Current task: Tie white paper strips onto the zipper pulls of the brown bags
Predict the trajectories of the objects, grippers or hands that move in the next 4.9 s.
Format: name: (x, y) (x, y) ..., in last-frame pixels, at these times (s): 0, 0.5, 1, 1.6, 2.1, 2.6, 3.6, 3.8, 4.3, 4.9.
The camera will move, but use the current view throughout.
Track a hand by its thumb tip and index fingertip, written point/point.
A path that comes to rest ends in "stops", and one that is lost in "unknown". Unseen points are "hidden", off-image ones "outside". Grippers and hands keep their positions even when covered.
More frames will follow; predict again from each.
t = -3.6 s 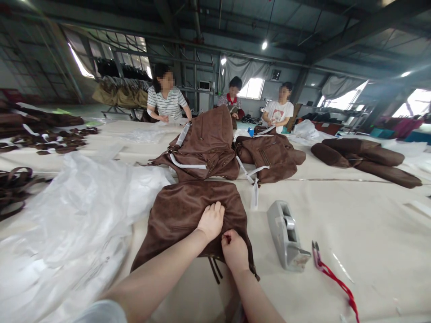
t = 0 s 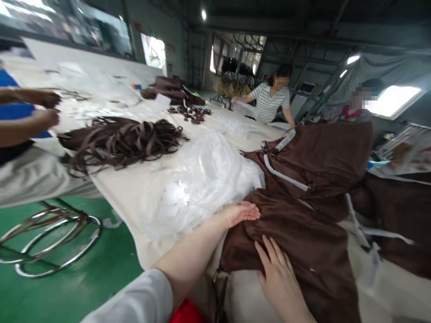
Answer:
brown leather bag: (296, 242) (297, 230) (298, 221) (314, 242) (314, 242) (308, 240) (311, 241) stops
white paper strip: hidden hidden hidden (262, 258) (221, 296) (192, 310) (193, 312) (193, 315) outside (200, 309)
left hand: (256, 206)/(257, 212) (222, 208)/(230, 206) (209, 179)/(207, 176) (259, 305)/(255, 307) (230, 237)/(228, 246) (228, 279)/(217, 291) (229, 292)/(222, 299) (228, 298)/(219, 304) (228, 294)/(205, 301) (234, 287)/(219, 298)

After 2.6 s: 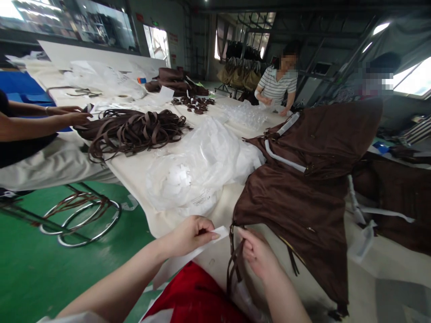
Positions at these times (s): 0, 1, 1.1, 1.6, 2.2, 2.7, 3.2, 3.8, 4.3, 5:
white paper strip: (189, 256) (189, 258) (190, 260) (189, 268) (196, 258) (190, 276) (189, 277) (205, 265) (197, 267) (192, 273)
left hand: (218, 236)/(210, 246) (219, 246)/(215, 252) (218, 251)/(212, 256) (220, 249)/(200, 253) (226, 245)/(213, 253) (230, 239)/(218, 249) (233, 240)/(228, 245) (232, 233)/(228, 239) (235, 231)/(229, 237) (236, 224)/(231, 228)
right hand: (238, 230)/(238, 237) (232, 239)/(224, 240) (241, 234)/(233, 236) (234, 236)/(229, 243) (242, 233)/(241, 233) (238, 236)/(234, 235) (234, 228)/(240, 240) (237, 227)/(242, 235) (239, 230)/(242, 235) (242, 224)/(243, 235)

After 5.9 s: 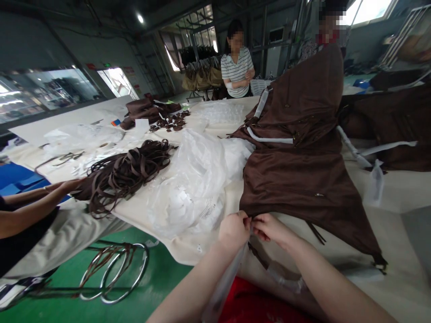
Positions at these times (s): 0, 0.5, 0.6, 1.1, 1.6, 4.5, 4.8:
brown leather bag: (300, 184) (300, 186) (301, 185) (301, 186) (301, 185) (295, 189) (288, 192)
white paper strip: (229, 278) (228, 273) (228, 274) (233, 281) (241, 279) (211, 289) (207, 291)
left hand: (248, 219)/(247, 223) (246, 226)/(247, 232) (245, 227)/(246, 231) (250, 234)/(252, 230) (252, 226)/(253, 231) (235, 231)/(234, 243) (234, 238)/(233, 243)
right hand: (252, 224)/(253, 229) (247, 223)/(252, 230) (247, 223)/(251, 231) (247, 220)/(253, 230) (248, 214)/(256, 223) (262, 221)/(261, 229) (229, 229)/(237, 238)

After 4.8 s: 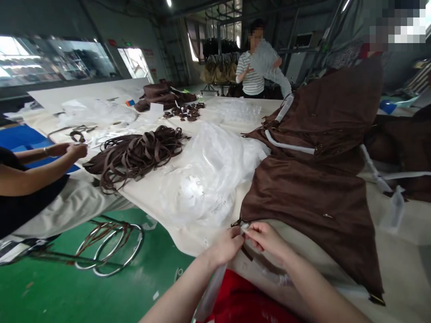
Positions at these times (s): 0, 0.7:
left hand: (245, 238)/(243, 242) (248, 236)/(250, 248)
right hand: (242, 228)/(248, 239) (243, 238)/(250, 247)

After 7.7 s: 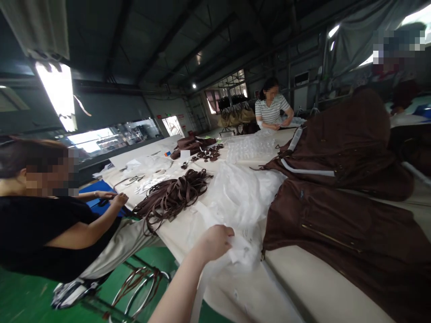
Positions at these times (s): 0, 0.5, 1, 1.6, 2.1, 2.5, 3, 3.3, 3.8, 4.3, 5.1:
brown leather bag: (333, 229) (333, 229) (333, 229) (330, 223) (331, 226) (333, 232) (338, 232) (341, 232) (342, 230) stops
white paper strip: (202, 287) (199, 266) (196, 248) (303, 291) (300, 292) (289, 316) (293, 318) (294, 319) (294, 313) (300, 309) (307, 306)
white paper strip: (240, 247) (233, 212) (227, 187) stops

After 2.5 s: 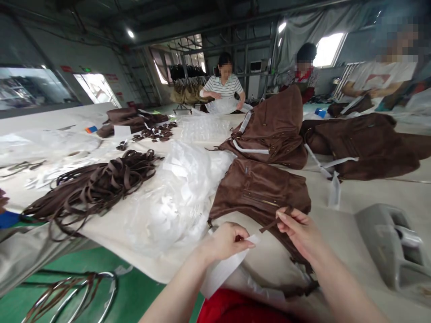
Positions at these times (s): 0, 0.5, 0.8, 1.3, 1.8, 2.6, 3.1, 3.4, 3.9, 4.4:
brown leather bag: (261, 196) (264, 195) (266, 194) (266, 193) (268, 194) (269, 194) (272, 192) (271, 191) (269, 191) (267, 191)
white paper strip: (228, 266) (230, 267) (231, 266) (232, 263) (236, 258) (241, 254) (247, 240) (255, 231) (257, 234) (261, 241)
left hand: (253, 246)/(246, 249) (256, 242)/(249, 247) (259, 245)/(252, 248) (260, 240)/(255, 244) (264, 235)/(252, 244) (266, 229)/(250, 236) (272, 214)/(263, 225) (278, 211)/(270, 219) (276, 210)/(270, 218) (274, 213)/(272, 218)
right hand: (280, 216)/(279, 214) (280, 216)/(278, 215) (281, 216)/(280, 215) (284, 220)/(283, 220) (263, 220)/(263, 225) (276, 215)/(271, 211) (283, 214)/(276, 208) (283, 215)/(277, 207) (282, 212)/(279, 214) (276, 212)/(276, 218)

